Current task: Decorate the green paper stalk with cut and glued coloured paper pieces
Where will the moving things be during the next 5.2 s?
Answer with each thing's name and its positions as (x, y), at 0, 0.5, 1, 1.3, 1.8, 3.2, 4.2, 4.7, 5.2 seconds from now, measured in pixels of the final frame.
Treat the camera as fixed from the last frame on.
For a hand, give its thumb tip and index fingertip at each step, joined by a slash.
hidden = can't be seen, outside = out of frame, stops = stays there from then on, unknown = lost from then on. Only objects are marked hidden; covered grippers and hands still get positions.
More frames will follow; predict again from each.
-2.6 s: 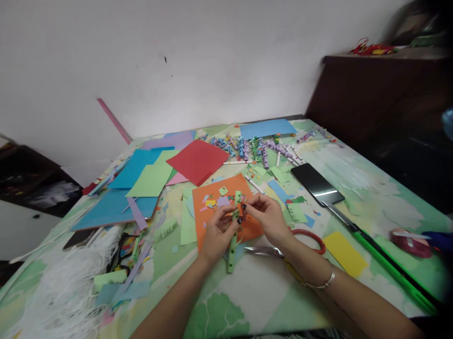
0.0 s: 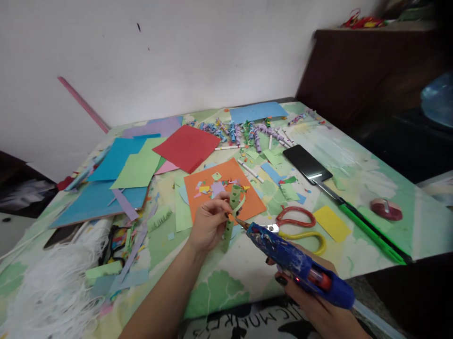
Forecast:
blue hot glue gun: (297, 262) (286, 260) (284, 261) (284, 261) (285, 260) (298, 265) hidden hidden (420, 217)
left hand: (236, 215)/(228, 213) (237, 216)/(229, 215) (239, 216)/(231, 214) (238, 215)/(230, 214) (239, 215)/(231, 214) (239, 215)/(232, 213) (232, 205)/(228, 204) (234, 204)/(230, 203) (237, 206)/(235, 205)
right hand: (279, 271)/(278, 273) (276, 269)/(272, 261) (273, 268)/(273, 266) (273, 269)/(273, 267) (274, 268)/(273, 264) (283, 270)/(281, 256) unknown

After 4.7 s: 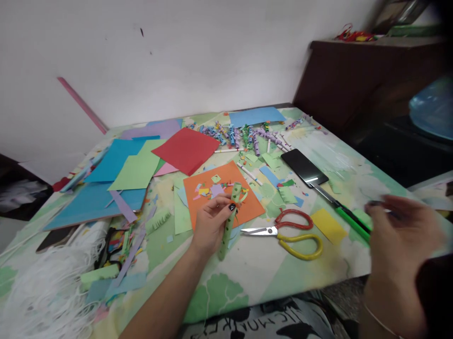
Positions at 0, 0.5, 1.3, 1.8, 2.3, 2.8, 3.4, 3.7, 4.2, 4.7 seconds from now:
green dotted paper stalk: (229, 221) (230, 223) (231, 223) (232, 223) (232, 223) (226, 218) (226, 216) (227, 220) (230, 206) (264, 178)
left hand: (235, 206)/(231, 205) (237, 208)/(235, 207) (238, 209)/(238, 209) (241, 211)/(240, 209) (240, 209)/(239, 210) (219, 195)/(208, 185) (222, 196)/(215, 195) (220, 195)/(214, 195) (220, 196)/(213, 192) (227, 199)/(227, 187)
right hand: (369, 206)/(385, 201) (248, 210)/(248, 213) (251, 205)/(253, 212) (251, 205)/(252, 207) (250, 204)/(251, 205) (237, 198)/(237, 192) (227, 228)/(225, 209) (224, 230)/(223, 211) (230, 222)/(229, 204) (264, 185)/(265, 177)

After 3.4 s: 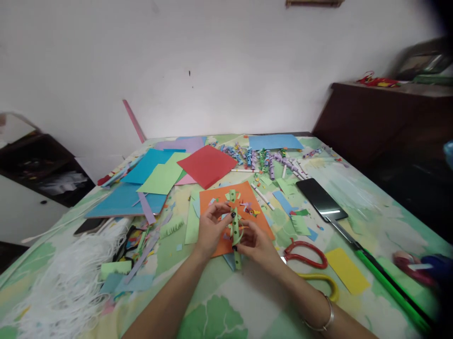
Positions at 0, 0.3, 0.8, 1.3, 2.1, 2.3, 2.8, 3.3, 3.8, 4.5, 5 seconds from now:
green dotted paper stalk: (236, 235) (236, 239) (241, 225) (277, 203) (260, 220) (258, 220) stops
small lilac paper piece: (232, 208) (232, 208) (232, 208) (234, 213) (230, 214) (218, 203) (235, 220) (246, 216) stops
left hand: (235, 214)/(229, 213) (233, 214)/(227, 212) (232, 214)/(226, 209) (238, 218)/(240, 207) (227, 212)/(227, 204) (216, 201)/(216, 199) (234, 212)/(226, 210) (249, 235)/(246, 226) (248, 228)/(244, 230) stops
right hand: (235, 248)/(235, 228) (232, 249)/(234, 230) (239, 242)/(240, 224) (277, 210)/(278, 203) (262, 226)/(262, 211) (259, 227)/(259, 213) (254, 226)/(248, 210) (255, 226)/(253, 225) (253, 225)/(259, 224) stops

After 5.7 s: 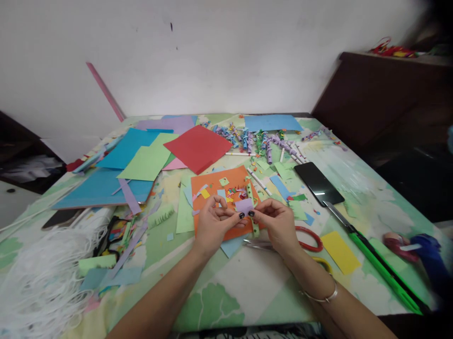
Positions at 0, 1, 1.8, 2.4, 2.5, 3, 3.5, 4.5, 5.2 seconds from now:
scissors with red and yellow handles: (278, 247) (278, 247) (282, 247) (285, 256) (288, 243) (256, 233) (249, 233) (245, 237) (245, 235)
small lilac paper piece: (244, 207) (246, 213) (229, 205) (217, 194) (218, 194) (216, 194) (222, 199) (224, 203) (224, 203)
left hand: (245, 212)/(224, 207) (250, 223)/(236, 198) (231, 210)/(222, 209) (216, 196)/(216, 195) (218, 199)/(218, 198) (216, 199)/(216, 204) (219, 203)/(220, 213) (220, 206)/(221, 216) (220, 205)/(221, 216)
right hand: (250, 211)/(256, 211) (248, 222)/(248, 233) (318, 264)/(295, 238) (299, 281)/(279, 242) (297, 281)/(276, 233) (244, 260)/(248, 238) (236, 263)/(242, 241) (228, 266)/(240, 247) (229, 263)/(238, 242)

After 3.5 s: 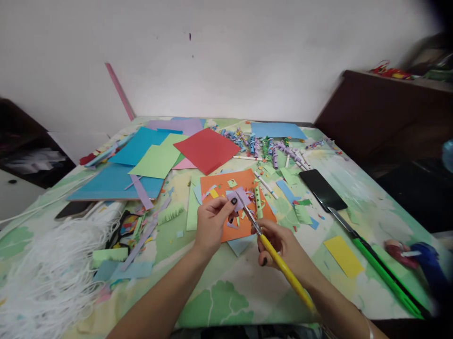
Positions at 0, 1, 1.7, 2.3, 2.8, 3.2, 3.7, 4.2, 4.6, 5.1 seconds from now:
scissors with red and yellow handles: (260, 233) (257, 236) (256, 234) (257, 237) (257, 236) (258, 237) (258, 237) (259, 236) (266, 209) (260, 217)
small lilac paper piece: (238, 198) (239, 202) (239, 201) (240, 203) (240, 202) (240, 203) (240, 204) (236, 209) (228, 204) (239, 204)
left hand: (235, 201)/(235, 211) (235, 204)/(236, 214) (235, 204)/(236, 214) (236, 205)/(237, 215) (236, 205)/(237, 215) (237, 206)/(237, 216) (237, 206)/(236, 216) (234, 204)/(232, 213) (235, 211)/(224, 216) (242, 207)/(237, 197)
right hand: (251, 259)/(255, 239) (245, 260)/(253, 244) (245, 258)/(250, 240) (248, 262)/(252, 244) (248, 260)/(253, 246) (247, 268)/(251, 245) (247, 268)/(247, 243) (248, 259)/(252, 249) (257, 225)/(256, 210) (249, 232)/(251, 214)

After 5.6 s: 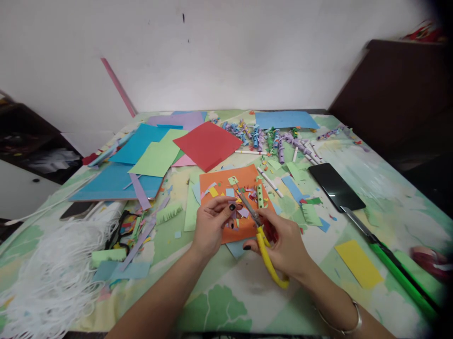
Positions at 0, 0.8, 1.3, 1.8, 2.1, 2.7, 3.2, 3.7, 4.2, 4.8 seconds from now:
scissors with red and yellow handles: (259, 226) (255, 225) (256, 225) (256, 227) (257, 227) (262, 215) (258, 222) stops
left hand: (236, 205)/(235, 200) (238, 208)/(238, 206) (237, 208)/(234, 207) (234, 210)/(232, 209) (233, 212)/(232, 209) (231, 202)/(231, 199) (239, 206)/(235, 202) (240, 208)/(237, 206) (237, 207)/(235, 205) (231, 206)/(229, 203)
right hand: (248, 240)/(252, 218) (249, 237)/(251, 214) (250, 236)/(252, 216) (251, 237)/(253, 217) (252, 238)/(253, 217) (257, 226)/(260, 209) (250, 236)/(255, 213) (250, 236)/(253, 214) stops

